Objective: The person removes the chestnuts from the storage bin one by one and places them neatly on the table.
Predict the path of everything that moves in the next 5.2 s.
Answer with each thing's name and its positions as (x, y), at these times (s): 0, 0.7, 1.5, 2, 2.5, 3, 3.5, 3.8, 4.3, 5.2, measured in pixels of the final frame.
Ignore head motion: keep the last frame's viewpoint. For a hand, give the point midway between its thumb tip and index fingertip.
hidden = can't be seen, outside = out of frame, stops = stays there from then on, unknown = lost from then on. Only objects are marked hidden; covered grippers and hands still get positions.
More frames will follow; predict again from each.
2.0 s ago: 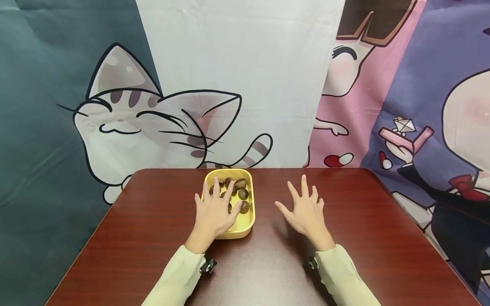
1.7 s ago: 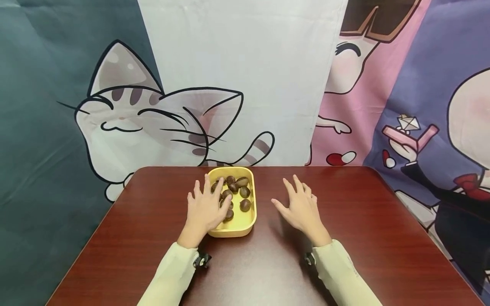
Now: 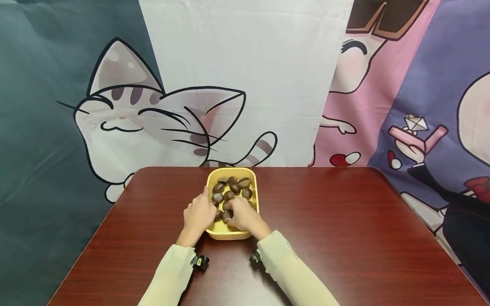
brown chestnut: (227, 216) (231, 206) (271, 181) (271, 193) stops
right hand: (229, 220) (228, 209) (270, 182) (270, 193) (270, 195) (258, 184) (234, 192) (226, 200) (225, 209) (226, 211)

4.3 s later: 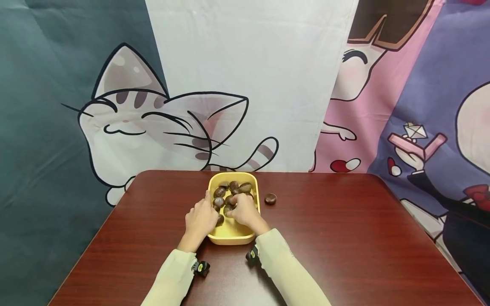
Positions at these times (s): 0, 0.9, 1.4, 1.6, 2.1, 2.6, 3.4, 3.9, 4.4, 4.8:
brown chestnut: (228, 211) (225, 211) (238, 201) (246, 195) (268, 189) (281, 195) (283, 200) stops
right hand: (226, 213) (227, 214) (238, 199) (247, 195) (270, 190) (283, 195) (283, 195) (258, 191) (242, 204) (243, 210)

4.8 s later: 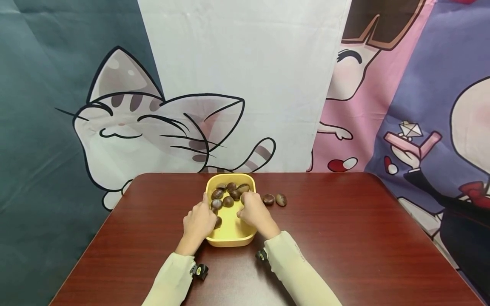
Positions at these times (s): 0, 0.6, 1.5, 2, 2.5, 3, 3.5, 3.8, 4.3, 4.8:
brown chestnut: (217, 222) (217, 222) (218, 220) (218, 220) (220, 219) (232, 208) (243, 201) (253, 197) (264, 194) (279, 192)
right hand: (241, 211) (226, 219) (215, 226) (214, 228) (220, 227) (230, 214) (241, 205) (250, 200) (263, 197) (279, 195)

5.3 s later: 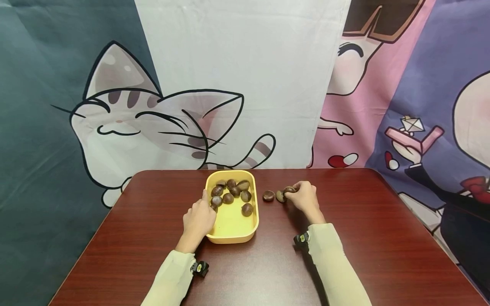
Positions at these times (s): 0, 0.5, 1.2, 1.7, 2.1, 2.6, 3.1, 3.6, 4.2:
right hand: (290, 193) (293, 197) (294, 198) (275, 190) (257, 187) (236, 194) (234, 201) stops

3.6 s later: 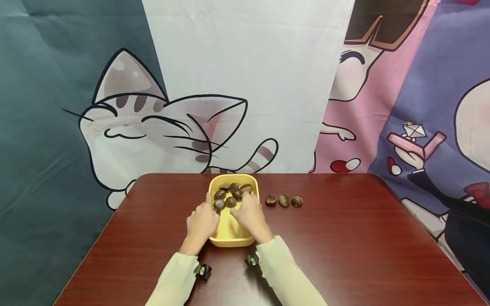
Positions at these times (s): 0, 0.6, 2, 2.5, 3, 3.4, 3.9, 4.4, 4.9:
brown chestnut: hidden hidden (236, 211) (239, 202) (251, 196) (264, 194) (282, 192) (297, 193) (307, 195)
right hand: (236, 205) (235, 204) (235, 214) (237, 204) (250, 197) (263, 194) (280, 192) (297, 194) (306, 195)

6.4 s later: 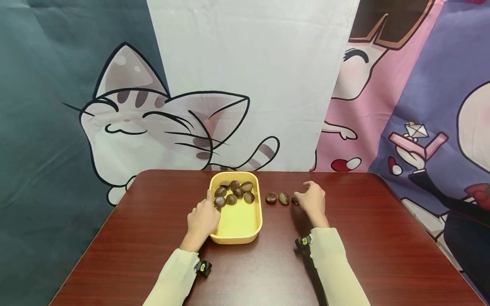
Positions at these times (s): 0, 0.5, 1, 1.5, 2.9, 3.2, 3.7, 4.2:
brown chestnut: (238, 192) (238, 192) (238, 192) (239, 190) (236, 197) (236, 198) (238, 192) (251, 188)
right hand: (300, 188) (256, 182) (236, 188) (235, 191) (236, 200) (235, 201) (234, 195) (248, 190)

